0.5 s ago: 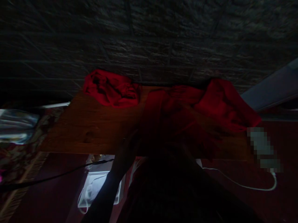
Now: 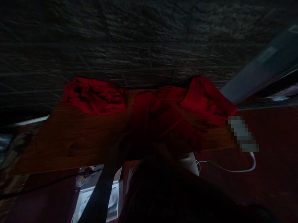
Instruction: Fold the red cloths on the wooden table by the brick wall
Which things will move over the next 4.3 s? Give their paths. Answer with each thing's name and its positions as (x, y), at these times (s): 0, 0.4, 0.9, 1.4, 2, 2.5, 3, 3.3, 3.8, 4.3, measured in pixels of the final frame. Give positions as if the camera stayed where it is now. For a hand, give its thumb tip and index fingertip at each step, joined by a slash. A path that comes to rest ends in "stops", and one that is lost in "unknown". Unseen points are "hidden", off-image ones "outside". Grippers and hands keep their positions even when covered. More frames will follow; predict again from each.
long red garment with a wide band: (170, 118) (168, 120) (166, 119) (169, 116) (169, 116) (169, 116) (169, 116) (169, 116) (184, 105) (213, 84)
left hand: (131, 140)/(131, 132) (131, 142)/(132, 137) (129, 142)/(131, 136) (148, 135)/(148, 119) (158, 104)/(158, 97) (160, 108)/(158, 97) (151, 103)/(150, 96) (185, 79)/(181, 76) (205, 79)/(202, 77) (239, 18)/(225, 24)
right hand: (143, 153)/(143, 150) (142, 151)/(142, 152) (144, 149)/(144, 152) (178, 136)/(182, 121) (179, 136)/(177, 124) (183, 132)/(188, 118) (206, 117)/(205, 109) (230, 103)/(237, 101) (233, 104)/(229, 101) (286, 73)/(282, 69)

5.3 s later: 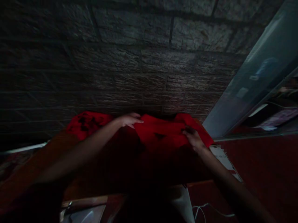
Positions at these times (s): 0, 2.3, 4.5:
long red garment with a wide band: (161, 139) (157, 139) (153, 143)
left hand: (145, 120)/(144, 118) (99, 137)/(102, 136) unknown

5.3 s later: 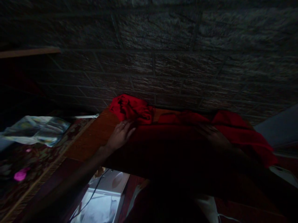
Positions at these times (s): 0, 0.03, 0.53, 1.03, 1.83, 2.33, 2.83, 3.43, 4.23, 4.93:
long red garment with a wide band: (182, 139) (182, 139) (182, 139) (182, 139) (180, 137) (175, 128) (184, 132) (193, 130) (203, 131) (196, 125)
left hand: (134, 131)/(135, 123) (137, 133)/(139, 124) (140, 139)/(145, 128) (137, 135)/(141, 129) (134, 129)/(133, 125) unknown
right hand: (205, 137)/(193, 127) (205, 137)/(193, 126) (208, 134)/(199, 122) (206, 139)/(199, 127) (201, 125)/(202, 125) (208, 122)/(210, 126) (180, 125)/(181, 126) (184, 108)/(179, 107) (182, 148)/(180, 142) (226, 117)/(221, 112)

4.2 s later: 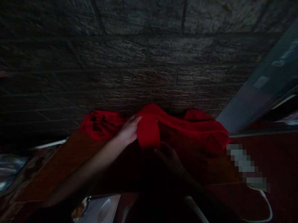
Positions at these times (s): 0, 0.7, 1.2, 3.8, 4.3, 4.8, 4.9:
long red garment with a wide band: (172, 131) (168, 127) (180, 125) (173, 138) (162, 138) stops
left hand: (145, 116)/(146, 114) (144, 116)/(157, 120) (145, 140)/(150, 133) (119, 144)/(129, 135) (127, 145)/(131, 131) (114, 144)/(117, 130) (111, 143)/(115, 130)
right hand: (156, 151)/(156, 145) (186, 115)/(182, 113) (215, 98)/(213, 97) unknown

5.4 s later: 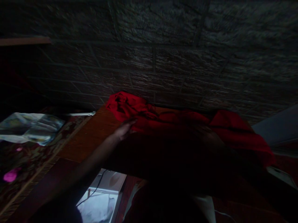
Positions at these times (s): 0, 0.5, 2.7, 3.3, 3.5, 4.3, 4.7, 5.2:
long red garment with a wide band: (184, 133) (184, 133) (198, 131) (195, 128) (194, 130) (196, 133) (191, 132) (191, 132)
left hand: (137, 120)/(138, 118) (136, 121)/(131, 110) (155, 117)/(156, 106) (153, 107)/(159, 101) (153, 119)/(158, 112) (153, 123)/(157, 113) (157, 124)/(160, 111) (153, 123)/(160, 112)
right hand: (199, 137)/(187, 127) (199, 134)/(187, 126) (196, 143)/(191, 139) (174, 142)/(171, 144) (189, 164)/(184, 159) (198, 169)/(192, 166) (210, 136)/(203, 124) (211, 136)/(202, 127)

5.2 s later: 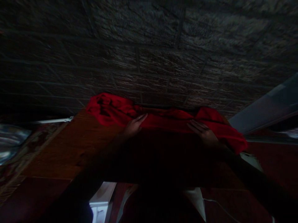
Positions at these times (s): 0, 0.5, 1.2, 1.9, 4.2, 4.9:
long red garment with a wide band: (177, 130) (185, 134) (183, 133) (181, 132) (183, 129) (175, 116)
left hand: (141, 125)/(148, 113) (144, 125)/(148, 114) (144, 123)/(148, 118) (141, 122)/(144, 121) (164, 98)/(166, 97) (142, 134)/(144, 133)
right hand: (196, 133)/(188, 125) (165, 129)/(160, 124) (151, 127)/(146, 125) (148, 126)/(146, 124) (164, 104)/(167, 86) (168, 81)/(174, 72)

